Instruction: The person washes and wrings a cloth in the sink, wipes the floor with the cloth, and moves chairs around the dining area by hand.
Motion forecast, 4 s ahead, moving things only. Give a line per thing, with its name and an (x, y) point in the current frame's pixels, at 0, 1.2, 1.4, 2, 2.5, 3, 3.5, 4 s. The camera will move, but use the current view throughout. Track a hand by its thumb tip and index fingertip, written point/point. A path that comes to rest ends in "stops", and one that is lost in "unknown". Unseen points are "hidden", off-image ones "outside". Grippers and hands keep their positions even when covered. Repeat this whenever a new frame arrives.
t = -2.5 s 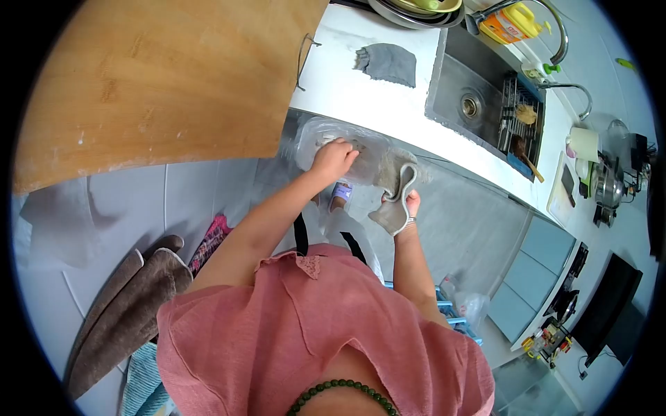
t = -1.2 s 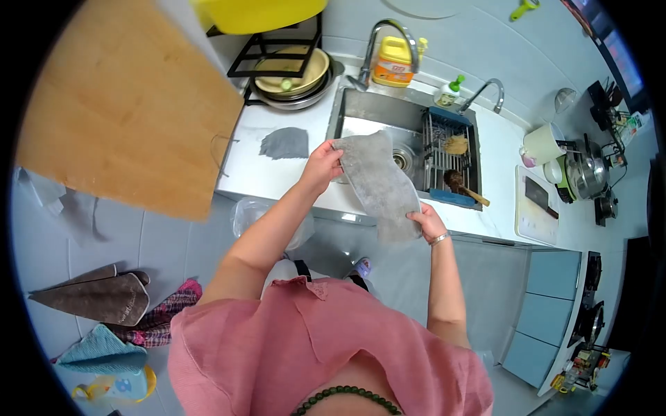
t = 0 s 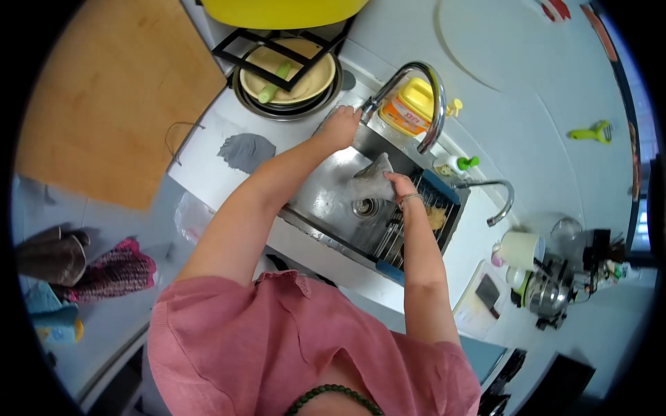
left hand: (347, 131)/(358, 112) (363, 169)/(354, 158) (359, 131)/(340, 117) (353, 108)/(351, 112) (358, 164)/(366, 173) (353, 173)/(360, 175) (361, 192)/(359, 198) (361, 175)/(346, 173)
right hand: (385, 172)/(380, 174) (382, 163)/(377, 168) (379, 165)/(379, 172) (377, 167)/(371, 169) (370, 181)/(365, 180) (362, 194)/(365, 178) (380, 185)/(381, 181) (378, 184)/(370, 187)

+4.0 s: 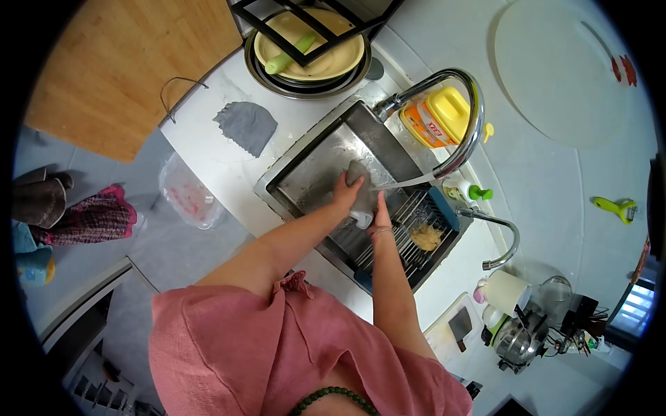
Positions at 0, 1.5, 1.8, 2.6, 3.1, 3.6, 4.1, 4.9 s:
light gray cleaning cloth: (361, 193) (366, 181) (372, 173) (372, 191) (369, 186) (375, 190) (360, 190) (366, 184)
left hand: (363, 177)/(348, 169) (366, 189)/(369, 159) (366, 186)/(367, 177) (382, 195)/(370, 182) (377, 187)/(373, 177) (382, 164)/(379, 174) (359, 181)/(352, 184) (327, 191)/(350, 194)
right hand: (380, 191)/(370, 190) (367, 193)/(369, 180) (383, 188)/(393, 185) (389, 186)/(383, 189) (374, 191)/(361, 188) (385, 186)/(376, 192) (377, 188)/(382, 191) (381, 190)/(382, 184)

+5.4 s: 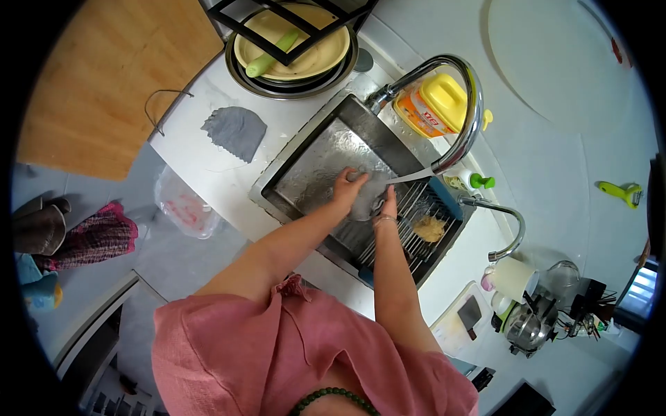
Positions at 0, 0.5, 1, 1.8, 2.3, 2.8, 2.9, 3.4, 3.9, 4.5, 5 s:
light gray cleaning cloth: (368, 193) (365, 184) (374, 182) (362, 186) (368, 175) (375, 181) (374, 185) (368, 202) (373, 203) (368, 191) (360, 200)
left hand: (366, 175)/(361, 174) (381, 184)/(379, 183) (381, 157)/(377, 171) (359, 185)/(358, 175) (377, 195)/(373, 191) (384, 110)/(371, 98) (386, 106)/(373, 97) (366, 177)/(366, 182) (346, 167)/(349, 175) (365, 189)/(362, 182) (351, 185)/(350, 173)
right hand: (385, 187)/(383, 185) (381, 184)/(364, 180) (384, 176)/(377, 181) (372, 191)/(369, 179) (379, 181)/(377, 180) (394, 177)/(389, 175) (393, 178)/(388, 177) (386, 190)/(386, 192) (393, 194)/(378, 191) (372, 191)/(376, 191) (358, 204)/(359, 197)

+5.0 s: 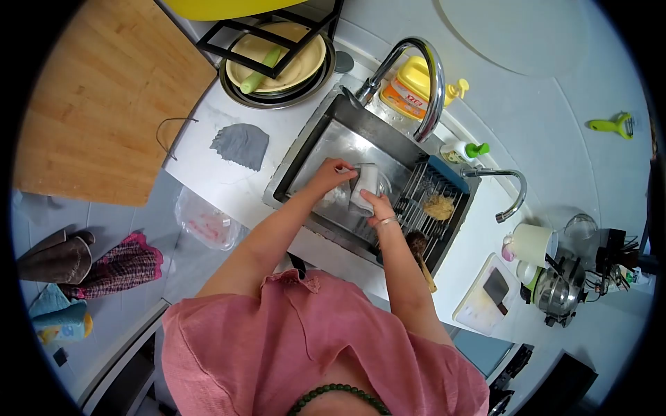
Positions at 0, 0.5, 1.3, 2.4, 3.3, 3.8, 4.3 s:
light gray cleaning cloth: (364, 187) (351, 198) (354, 190) (349, 192) (348, 179) (357, 191) (359, 185)
left hand: (353, 175)/(351, 165) (366, 178)/(363, 174) (364, 177)/(359, 175) (369, 170)/(362, 177) (345, 156)/(342, 167) (341, 158)/(350, 152) (368, 192)/(362, 177)
right hand: (362, 190)/(363, 185) (352, 191)/(343, 191) (345, 199)/(359, 187) (338, 193)/(337, 194) (343, 195)/(355, 173) (356, 194)/(345, 194) (375, 194)/(346, 186)

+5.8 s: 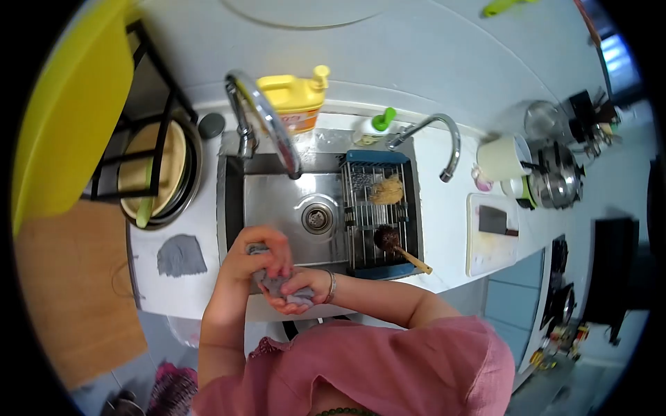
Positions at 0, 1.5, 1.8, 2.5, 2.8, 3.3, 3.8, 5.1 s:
light gray cleaning cloth: (279, 284) (289, 284) (288, 272) (275, 245) (266, 254) (279, 248) (296, 226) outside
left hand: (268, 259)/(285, 238) (289, 271)/(288, 256) (291, 242)/(293, 226) (257, 238)/(253, 237) (247, 233)/(247, 230) (269, 271)/(259, 260) (302, 321)/(296, 311) outside
right hand: (288, 286)/(269, 289) (296, 282)/(284, 297) (275, 282)/(274, 280) (271, 260)/(280, 249) (265, 274)/(265, 265) (286, 247)/(284, 231) (298, 234)/(297, 221) outside

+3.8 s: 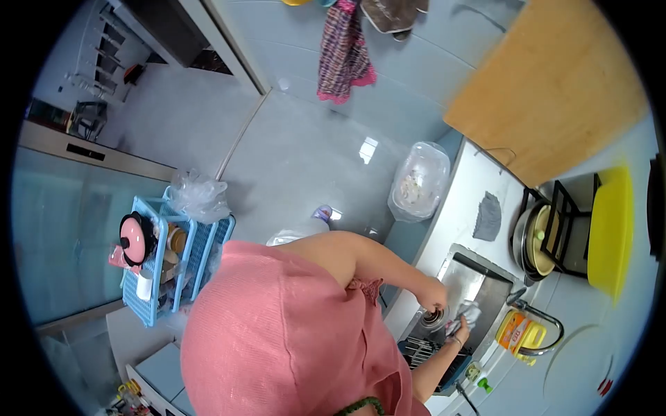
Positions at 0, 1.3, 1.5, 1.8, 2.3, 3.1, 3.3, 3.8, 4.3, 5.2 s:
light gray cleaning cloth: (462, 317) (181, 78) (182, 61) (171, 58) (143, 67) (118, 73) (113, 75) (95, 82) (90, 87) (81, 102)
left hand: (430, 311)/(436, 308) (174, 81)/(178, 81) (175, 66)/(177, 65) (156, 73)/(159, 73) (130, 94)/(135, 96) (101, 95)/(102, 98) (97, 94)/(98, 97) (92, 82)/(94, 79) (93, 78)/(94, 79) (80, 112)/(81, 114)
right hand: (459, 318)/(463, 318) (183, 66)/(183, 78) (187, 56)/(187, 59) (183, 42)/(181, 45) (148, 43)/(146, 44) (131, 51)/(136, 50) (125, 56)/(129, 55) (97, 80)/(95, 84) (94, 81)/(93, 83) (80, 91)/(82, 94)

